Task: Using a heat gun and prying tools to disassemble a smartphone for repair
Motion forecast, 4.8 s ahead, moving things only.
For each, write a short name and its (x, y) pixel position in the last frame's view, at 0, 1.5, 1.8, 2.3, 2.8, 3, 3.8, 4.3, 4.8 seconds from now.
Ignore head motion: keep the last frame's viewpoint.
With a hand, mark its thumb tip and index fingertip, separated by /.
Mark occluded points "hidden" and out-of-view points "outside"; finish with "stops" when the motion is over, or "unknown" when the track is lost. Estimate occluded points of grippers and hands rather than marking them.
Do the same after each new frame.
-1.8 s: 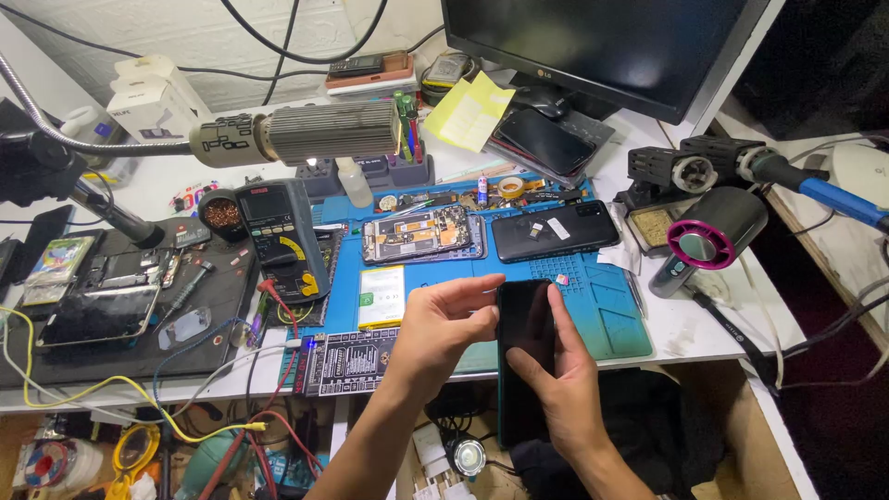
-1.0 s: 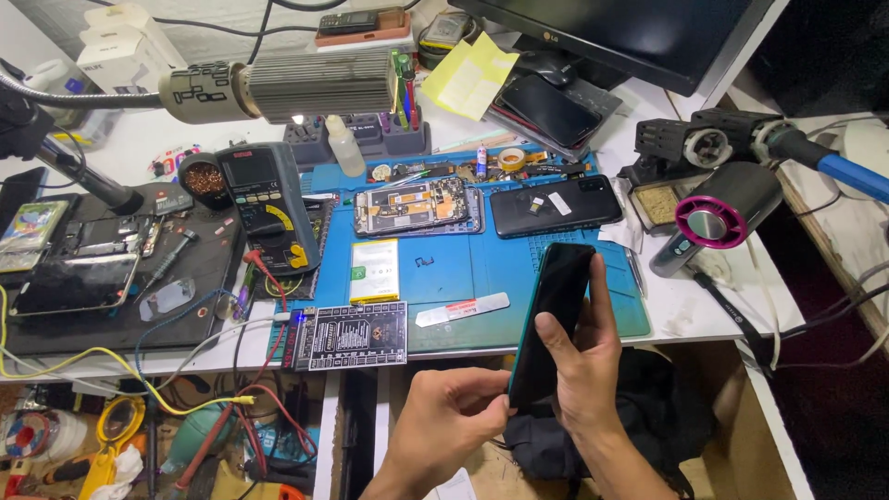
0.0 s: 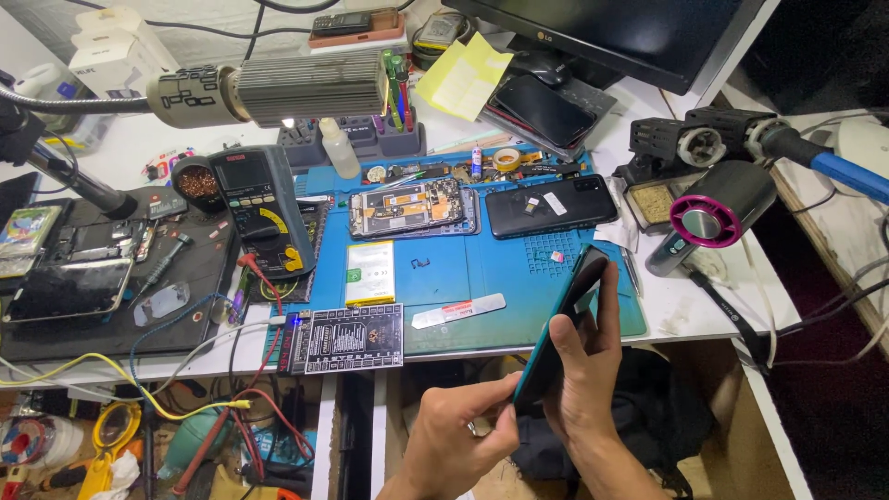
right hand: (556, 319)/(613, 268) (556, 321)/(597, 268) (571, 317)/(616, 271) (566, 316)/(602, 267) (576, 313)/(586, 274) (578, 314)/(588, 276) (582, 316)/(609, 265) (576, 317)/(601, 264) (568, 320)/(602, 264)

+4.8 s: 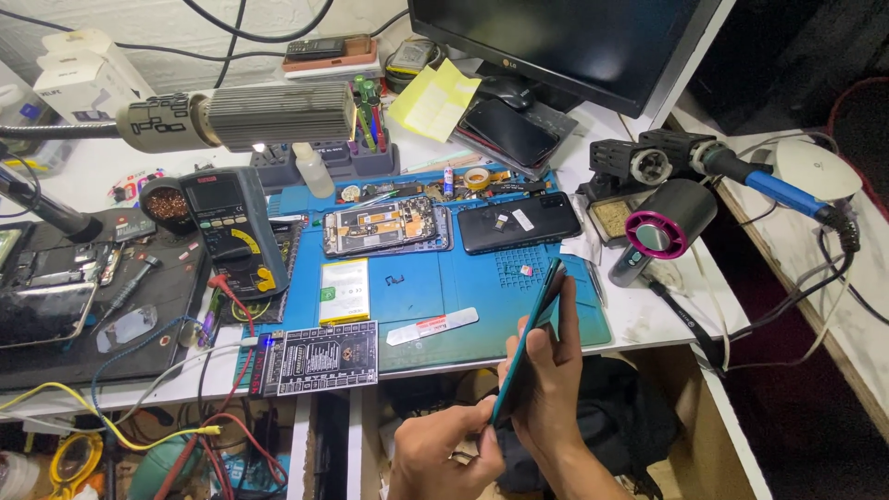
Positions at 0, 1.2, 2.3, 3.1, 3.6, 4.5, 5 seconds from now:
teal smartphone: (528, 342) (537, 324) (541, 329) (536, 334) (526, 334) (371, 320) (377, 322)
flat metal pry tool: (432, 325) (432, 325) (440, 289) (394, 323) (389, 334) (418, 375) (433, 397)
left hand: (482, 432)/(500, 409) (452, 347)/(451, 319) (448, 300)/(428, 309) (394, 327)/(394, 320) (369, 337)/(407, 325) (368, 335)/(417, 335) (370, 332)/(414, 327)
right hand: (536, 332)/(568, 277) (536, 312)/(511, 291) (562, 310)/(525, 289) (588, 302)/(516, 285) (571, 304)/(505, 299) (499, 340)/(472, 304) (465, 409)/(444, 324)

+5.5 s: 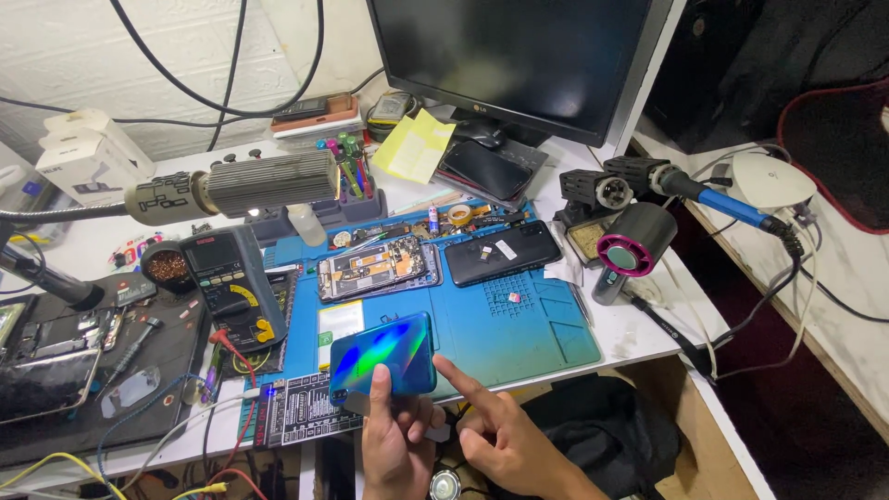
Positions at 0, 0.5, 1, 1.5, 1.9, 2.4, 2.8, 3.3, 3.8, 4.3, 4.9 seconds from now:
teal smartphone: (382, 361) (381, 363) (382, 364) (384, 364) (385, 364) (459, 375) (509, 371) (519, 378) (481, 355) (516, 370) (517, 365)
flat metal pry tool: (433, 431) (433, 429) (434, 431) (435, 431) (429, 424) (423, 416) (417, 408) (453, 443) (463, 439) (404, 406) (345, 371)
left hand: (376, 370)/(405, 393) (380, 370)/(403, 367) (383, 371)/(399, 368) (385, 371)/(401, 365) (397, 371)/(413, 376) (496, 422)/(467, 443) (440, 412)/(439, 405) (496, 431)/(511, 421) (483, 420)/(477, 385) (420, 408)/(422, 392) (307, 335)/(360, 319)
right hand: (466, 436)/(436, 357) (468, 437)/(437, 354) (468, 431)/(440, 351) (471, 428)/(443, 353) (484, 402)/(463, 348) (487, 388)/(453, 334) (534, 352)/(476, 319) (537, 371)/(486, 326) (504, 373)/(493, 305) (534, 367)/(468, 349) (532, 365)/(485, 327)

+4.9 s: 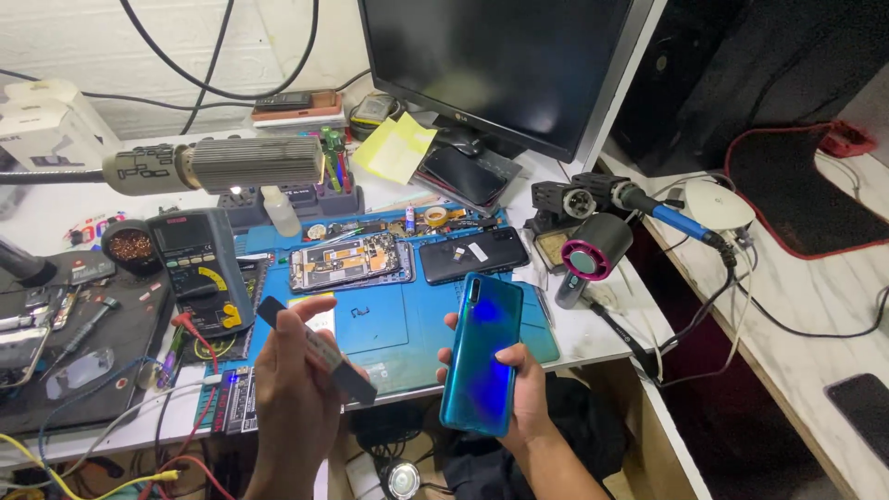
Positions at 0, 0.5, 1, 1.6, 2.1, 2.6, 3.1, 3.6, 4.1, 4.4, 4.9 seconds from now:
teal smartphone: (482, 354) (484, 360) (489, 361) (475, 355) (457, 357) (466, 344) (460, 342) (467, 337) stops
flat metal pry tool: (317, 350) (339, 317) (335, 335) hidden hidden (417, 413) (417, 427) (420, 426) (427, 432) stops
left hand: (281, 312)/(334, 301) (301, 320)/(347, 298) (325, 320)/(346, 325) unknown
right hand: (497, 354)/(454, 319) (493, 363)/(460, 325) (499, 363)/(467, 329) (478, 346)/(454, 328) (464, 352)/(486, 299) (466, 348)/(479, 303) (458, 349)/(479, 303) (460, 345)/(488, 298) (471, 341)/(483, 307) (474, 337)/(478, 315) (476, 337)/(481, 322)

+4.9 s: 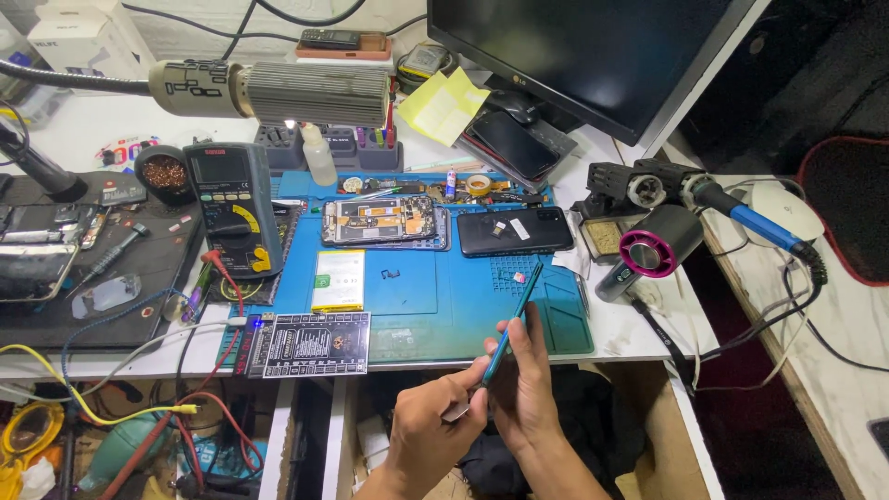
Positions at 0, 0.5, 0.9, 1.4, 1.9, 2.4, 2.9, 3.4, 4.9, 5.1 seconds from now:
flat metal pry tool: (458, 410) (456, 409) (455, 409) (461, 410) (453, 417) (447, 418) (441, 413) (435, 414) (441, 409) (440, 404)
left hand: (477, 392)/(476, 384) (479, 389)/(464, 407) (481, 391)/(472, 396) (481, 391)/(464, 413) (479, 391)/(460, 415) (479, 394)/(453, 420) (475, 390)/(459, 410) (472, 390)/(446, 423) (478, 400)/(446, 419) (475, 398)/(437, 417)
right hand: (517, 320)/(521, 304) (518, 323)/(524, 303) (519, 322)/(522, 307) (526, 319)/(529, 310) (516, 324)/(520, 308) (510, 329)/(532, 291) (512, 325)/(531, 293) (509, 329)/(550, 284) (505, 338)/(561, 281) (504, 334)/(558, 279)

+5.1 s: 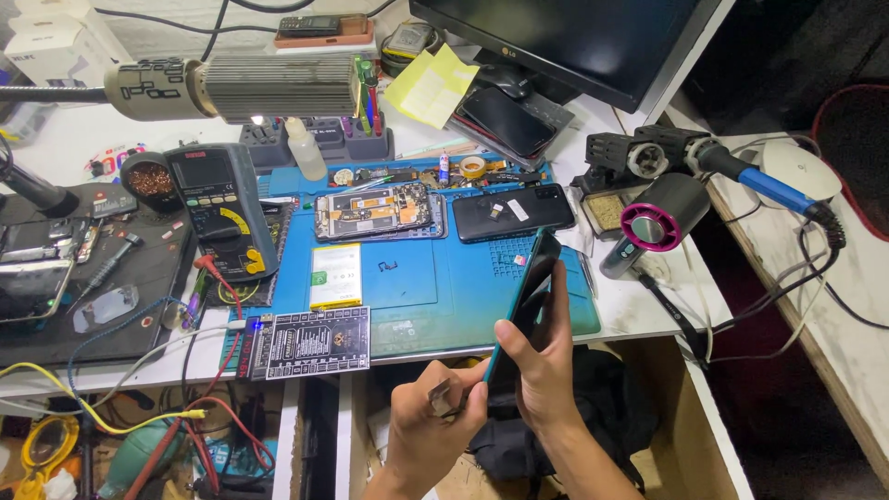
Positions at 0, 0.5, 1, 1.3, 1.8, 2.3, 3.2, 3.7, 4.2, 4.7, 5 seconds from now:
teal smartphone: (524, 310) (521, 310) (511, 317) (505, 317) (498, 324) (499, 328) (502, 332) stops
flat metal pry tool: (442, 397) (437, 383) (440, 368) (444, 350) (455, 267) (464, 263) (462, 267) (457, 266) (446, 270) (429, 278) (442, 289)
left hand: (477, 388)/(440, 411) (477, 387)/(440, 406) (482, 385)/(478, 372) (473, 371)/(473, 364) (481, 295)/(487, 267) (484, 296)/(505, 237) (487, 293)/(509, 243) (487, 281)/(506, 246) (482, 275)/(450, 304) (480, 294)/(443, 311) (478, 301)/(443, 320)
right hand: (502, 321)/(557, 260) (487, 329)/(556, 258) (505, 314)/(541, 260) (499, 311)/(529, 262) (484, 319)/(521, 263) (483, 330)/(516, 266) (486, 332)/(524, 263) (483, 336)/(527, 264) (476, 343)/(524, 266) (468, 357)/(528, 268) (467, 360)/(531, 273)

